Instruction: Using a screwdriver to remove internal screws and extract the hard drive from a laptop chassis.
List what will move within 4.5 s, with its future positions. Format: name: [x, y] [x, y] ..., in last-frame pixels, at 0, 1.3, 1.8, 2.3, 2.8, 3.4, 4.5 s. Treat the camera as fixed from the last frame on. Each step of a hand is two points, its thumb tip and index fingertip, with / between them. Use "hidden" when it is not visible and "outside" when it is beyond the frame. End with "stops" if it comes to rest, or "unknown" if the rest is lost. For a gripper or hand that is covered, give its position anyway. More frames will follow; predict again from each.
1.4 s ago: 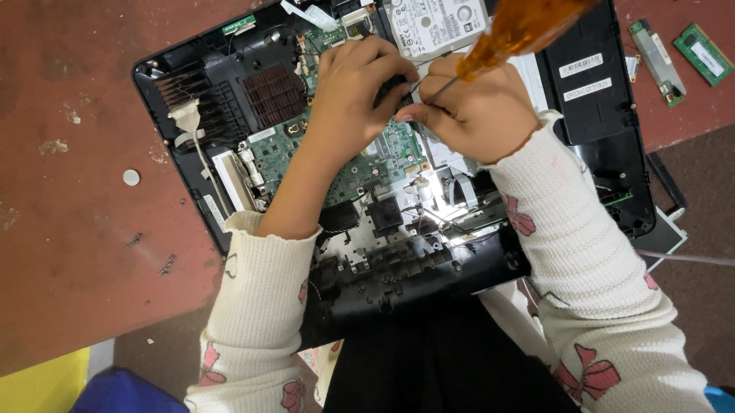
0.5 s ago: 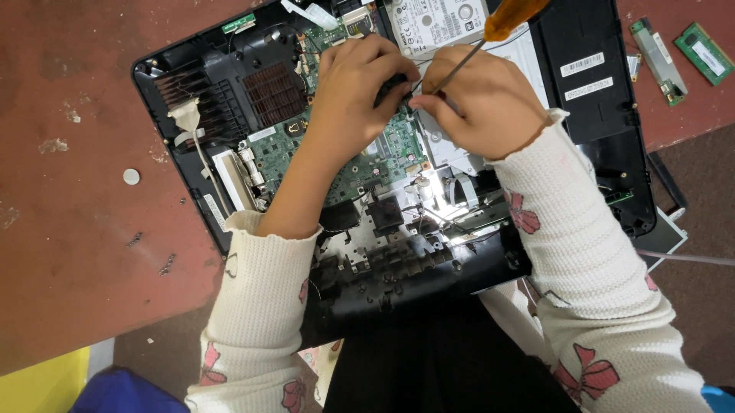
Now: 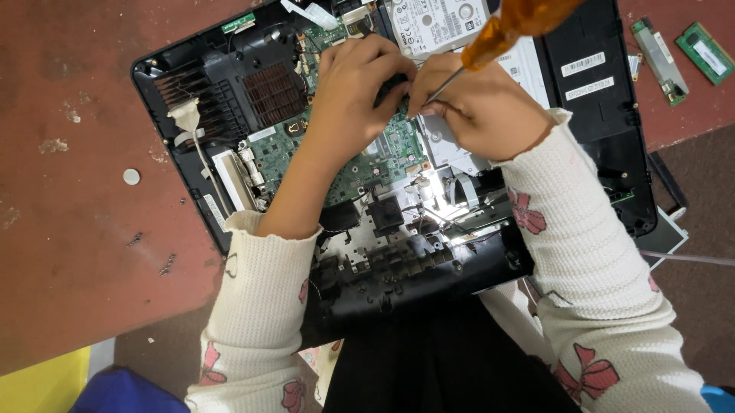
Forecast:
screwdriver with translucent orange handle: [477, 55] [483, 49] [482, 33] [481, 59] [506, 118] [469, 13] outside
right hand: [433, 101]/[417, 114] [432, 95]/[393, 68] [426, 102]/[402, 70] [430, 110]/[413, 125] [426, 117]/[423, 134] [420, 94]/[418, 91] outside

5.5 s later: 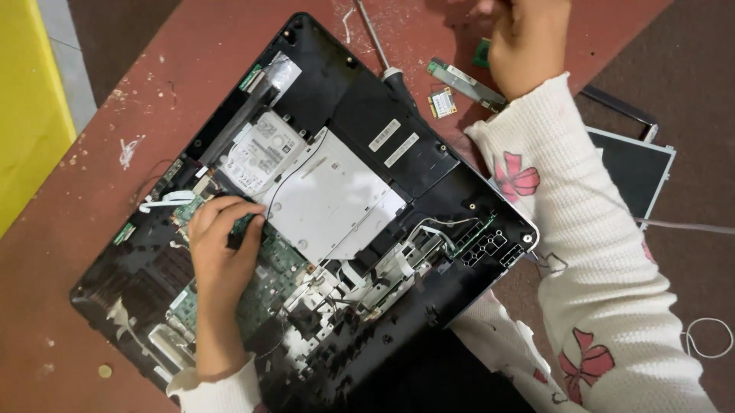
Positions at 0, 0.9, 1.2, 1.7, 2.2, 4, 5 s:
screwdriver with translucent orange handle: hidden [617, 13] [522, 52] outside [305, 24] hidden [236, 63]
left hand: [259, 217]/[264, 210] [255, 213]/[259, 209] [254, 215]/[249, 197] [243, 219]/[245, 197] [245, 213]/[244, 192] unknown
right hand: [507, 10]/[481, 8] [499, 4]/outside [375, 53]/[376, 49] [239, 49]/[255, 75] [280, 75]/[269, 98] [254, 99]/[270, 114] [254, 88]/[267, 108]

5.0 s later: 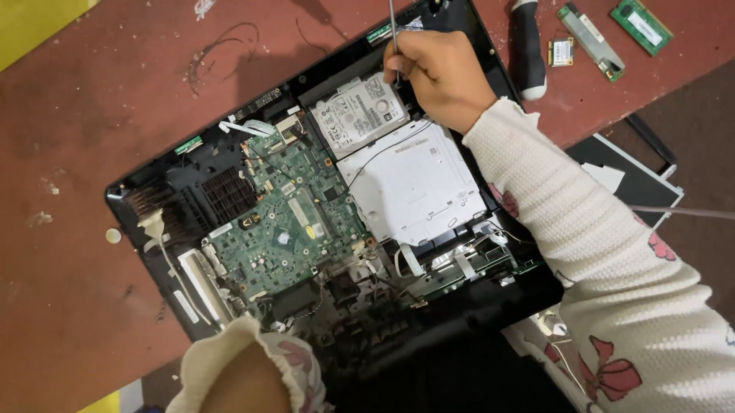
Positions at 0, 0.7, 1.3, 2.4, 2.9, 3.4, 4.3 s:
screwdriver with translucent orange handle: [393, 17] outside [387, 11] [384, 4] [399, 2] [385, 0] [398, 13]
left hand: [381, 119]/[353, 63] [267, 144]/[274, 32] [247, 139]/[295, 33] [391, 36]/[387, 29] [399, 37]/[412, 33] [394, 35]/[388, 36] [406, 45]/[396, 47]
right hand: [398, 50]/[401, 77] [399, 54]/[391, 79] [408, 68]/[388, 92] [394, 76]/[383, 49] [408, 65]/[402, 74] [392, 71]/[390, 65] [395, 69]/[394, 58]

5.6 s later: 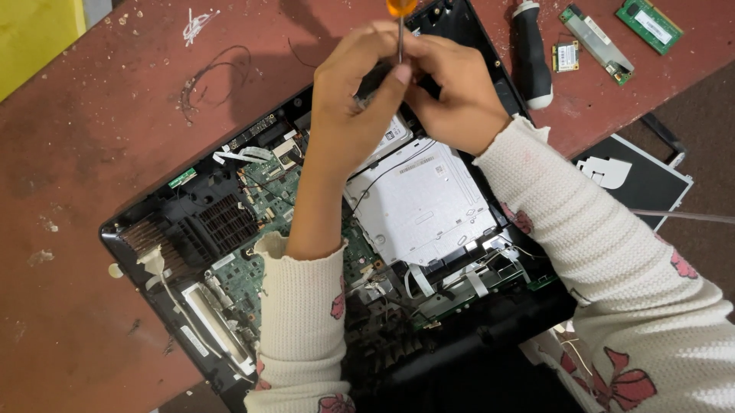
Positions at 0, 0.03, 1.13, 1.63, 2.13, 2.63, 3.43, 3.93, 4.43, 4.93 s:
screwdriver with translucent orange handle: [401, 15] [402, 21] [417, 38] [429, 42] [402, 12] [404, 31] [375, 25] [399, 19] [411, 10] [400, 32]
left hand: [400, 66]/[414, 52] [403, 65]/[416, 52] [404, 70]/[405, 73] [410, 67]/[412, 81] [405, 62]/[415, 54] [405, 64]/[404, 62] [418, 63]/[399, 71] [406, 61]/[409, 48] [407, 58]/[405, 54] [422, 70]/[390, 73]
right hand: [410, 78]/[384, 40] [408, 77]/[383, 48] [407, 85]/[412, 88] [403, 84]/[424, 93] [404, 80]/[384, 49] [396, 83]/[415, 86] [416, 80]/[413, 82] [394, 81]/[389, 56] [409, 79]/[402, 74] [412, 86]/[413, 75]

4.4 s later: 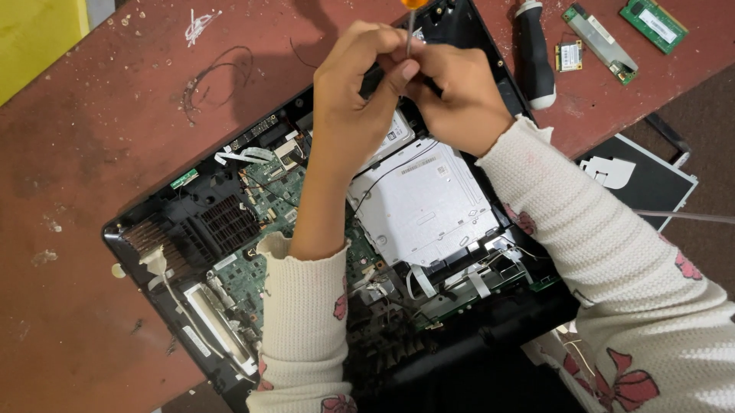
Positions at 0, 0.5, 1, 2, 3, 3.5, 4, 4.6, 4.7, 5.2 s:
screwdriver with translucent orange handle: [413, 9] [403, 31] [407, 12] [421, 10] [405, 29] [417, 16] [386, 47] [461, 26] stops
left hand: [410, 58]/[407, 54] [424, 70]/[393, 73] [410, 52]/[409, 35] [411, 60]/[415, 56] [419, 63]/[395, 68] [414, 59]/[402, 63] [413, 69]/[425, 54] [394, 62]/[412, 41] [392, 58]/[411, 40] [393, 55]/[412, 45]
right hand: [412, 79]/[404, 73] [415, 86]/[416, 74] [402, 77]/[394, 61] [408, 80]/[408, 70] [408, 82]/[411, 83] [406, 83]/[400, 73] [415, 88]/[411, 81] [418, 64]/[414, 76] [414, 70]/[407, 78] [412, 73]/[407, 83]

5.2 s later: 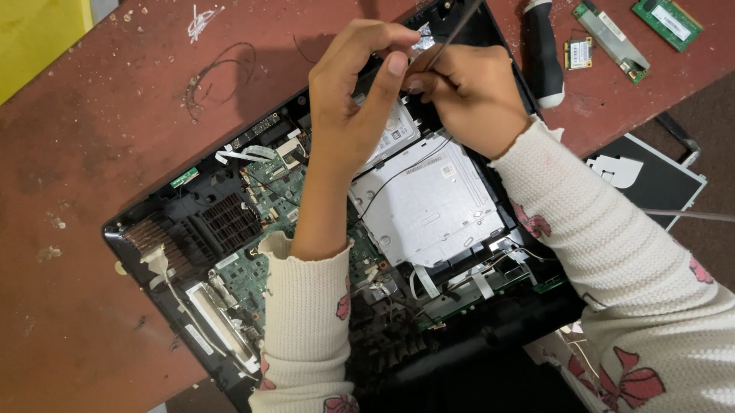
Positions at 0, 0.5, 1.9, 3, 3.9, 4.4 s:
screwdriver with translucent orange handle: [466, 18] [465, 17] hidden outside outside [708, 14]
left hand: [397, 54]/[416, 43] [400, 54]/[419, 45] [419, 64]/[422, 49] [427, 79]/[427, 66] [419, 82]/[420, 68] [419, 87]/[420, 73]

